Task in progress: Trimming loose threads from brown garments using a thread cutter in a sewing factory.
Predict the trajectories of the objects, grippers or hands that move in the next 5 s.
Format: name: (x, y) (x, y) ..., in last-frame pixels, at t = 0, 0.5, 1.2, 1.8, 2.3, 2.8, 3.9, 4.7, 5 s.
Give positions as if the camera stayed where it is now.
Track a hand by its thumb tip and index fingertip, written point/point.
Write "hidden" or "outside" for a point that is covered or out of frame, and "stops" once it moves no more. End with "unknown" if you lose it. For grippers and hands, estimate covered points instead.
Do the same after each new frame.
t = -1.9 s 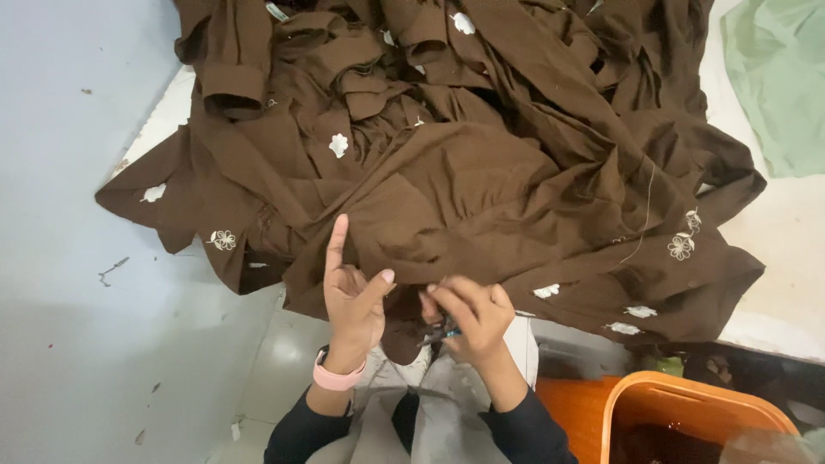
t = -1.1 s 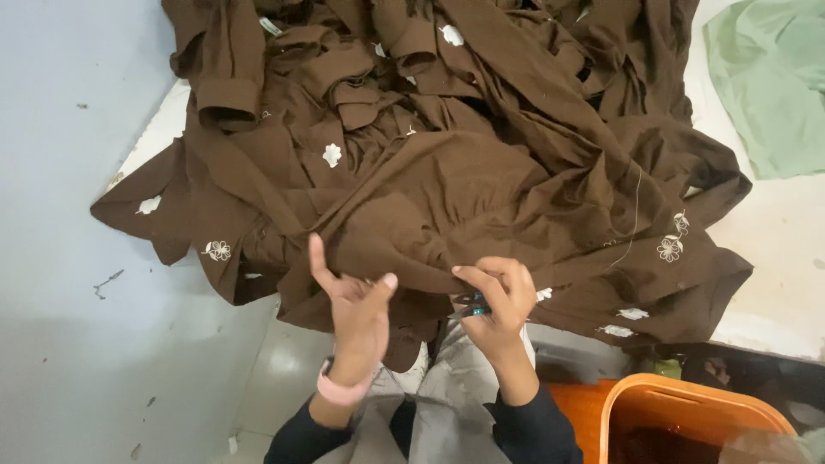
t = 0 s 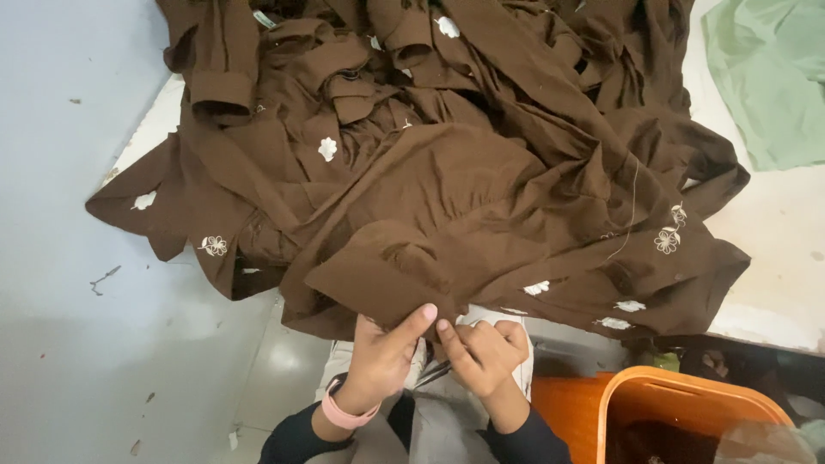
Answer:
black and teal thread cutter: (436, 371) (500, 340) (489, 322) (483, 303) (476, 319) (448, 328) (550, 297) (536, 291) (552, 287)
left hand: (429, 308)/(419, 299) (424, 303)/(411, 276) (424, 304)/(418, 297) (359, 279)/(362, 266) (346, 270)/(363, 251) (348, 271)/(359, 251) (467, 297)/(465, 264) (451, 277)/(450, 293) (254, 242)/(231, 246)
right hand: (452, 325)/(444, 319) (468, 326)/(481, 307) (470, 299)/(465, 307) (440, 283)/(439, 279) (445, 306)/(449, 296) (427, 324)/(434, 322) (514, 275)/(510, 268) (507, 277)/(492, 265) (532, 271)/(496, 251)

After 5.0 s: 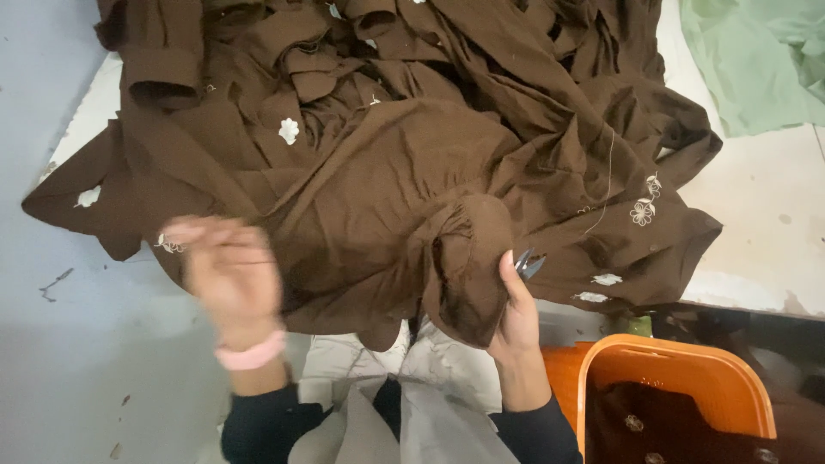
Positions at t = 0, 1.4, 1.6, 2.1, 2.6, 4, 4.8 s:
black and teal thread cutter: (528, 266) (474, 324) (535, 323) (474, 343) (564, 347) (478, 324) (471, 289)
left hand: (209, 237)/(183, 243) (418, 291)/(417, 285) (408, 299)/(420, 283) (396, 285)/(418, 309) (401, 281)/(393, 293) (431, 325)/(432, 304) (363, 286)/(361, 278)
right hand: (508, 250)/(471, 231) (452, 294)/(448, 292) (518, 290)/(508, 299) (455, 305)/(437, 312) (575, 360)/(566, 340) (483, 288)/(472, 292) (448, 283)/(435, 277)

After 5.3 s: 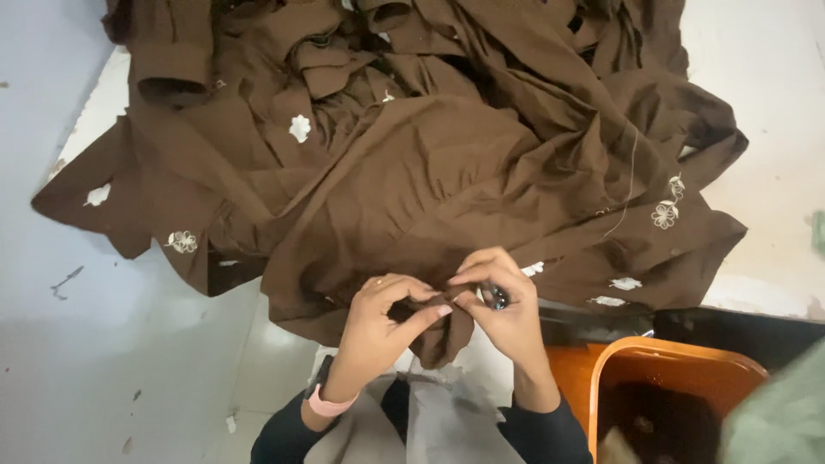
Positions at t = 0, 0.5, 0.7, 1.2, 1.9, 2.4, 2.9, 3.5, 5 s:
black and teal thread cutter: (495, 296) (497, 297) (499, 326) (511, 309) (488, 307) (473, 323) (506, 299) (490, 344) (447, 364)
left hand: (445, 310)/(437, 297) (444, 307)/(429, 304) (450, 309)/(451, 304) (435, 302)/(443, 312) (429, 302)/(440, 310) (396, 280)/(394, 288) (409, 328)/(399, 275) (357, 313)/(386, 281) (427, 335)/(422, 302)
right hand: (449, 291)/(454, 285) (461, 287)/(462, 276) (453, 310)/(459, 289) (488, 310)/(495, 298) (478, 309)/(476, 299) (449, 329)/(439, 301) (475, 282)/(477, 262) (461, 314)/(461, 309) (458, 325)/(441, 310)

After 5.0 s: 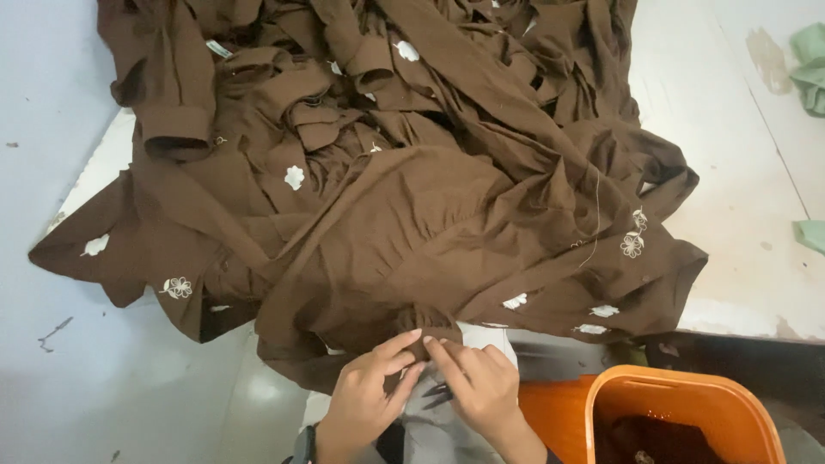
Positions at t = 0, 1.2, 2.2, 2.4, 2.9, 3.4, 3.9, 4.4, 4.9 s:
black and teal thread cutter: (441, 393) (535, 196) (511, 327) (609, 331) (568, 384) (536, 348) (755, 112) (637, 235) (512, 298)
brown garment with white embroidered flowers: (400, 255) (416, 262) (417, 268) (414, 264) (415, 265) (440, 262) (444, 217) (439, 242) (428, 248)
left hand: (421, 367)/(414, 334) (281, 232)/(294, 192) (313, 209)/(322, 197) (304, 211)/(316, 199) (306, 205)/(330, 192) (393, 151)/(419, 133) (270, 134)/(243, 134) (338, 288)/(283, 243) (337, 216)/(319, 187)
right hand: (449, 354)/(433, 340) (536, 212)/(527, 189) (488, 304)/(510, 283) (569, 300)/(567, 302) (541, 386)/(535, 381) (495, 334)/(550, 280) (758, 128)/(759, 101) (637, 249)/(649, 215) (502, 304)/(502, 293)

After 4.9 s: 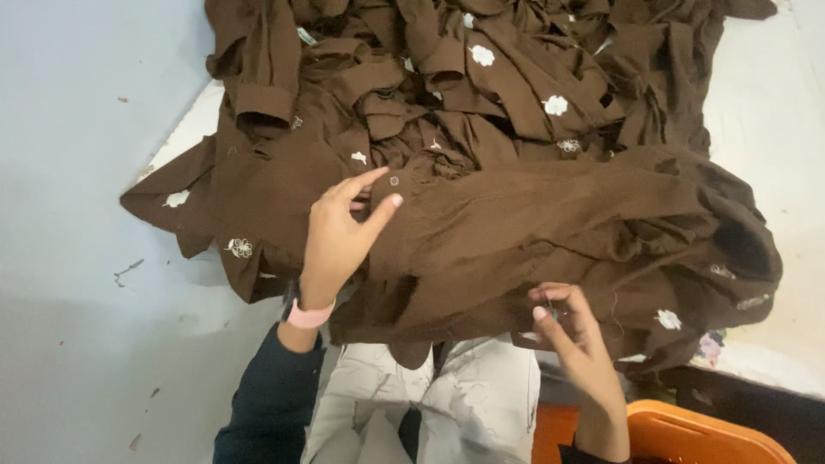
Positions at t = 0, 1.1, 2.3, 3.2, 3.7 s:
black and teal thread cutter: (552, 309) (503, 371) (514, 339) (515, 339) (499, 361)
brown garment with white embroidered flowers: (483, 245) (500, 250) (502, 244) stops
left hand: (399, 203)/(385, 174) (465, 302)/(473, 295) (470, 315)/(483, 301) (473, 322)/(489, 310) (483, 334)/(492, 316)
right hand: (541, 314)/(542, 303) (494, 362)/(474, 356) (507, 334)/(520, 329) (506, 330)/(517, 325) (511, 327)/(507, 319)

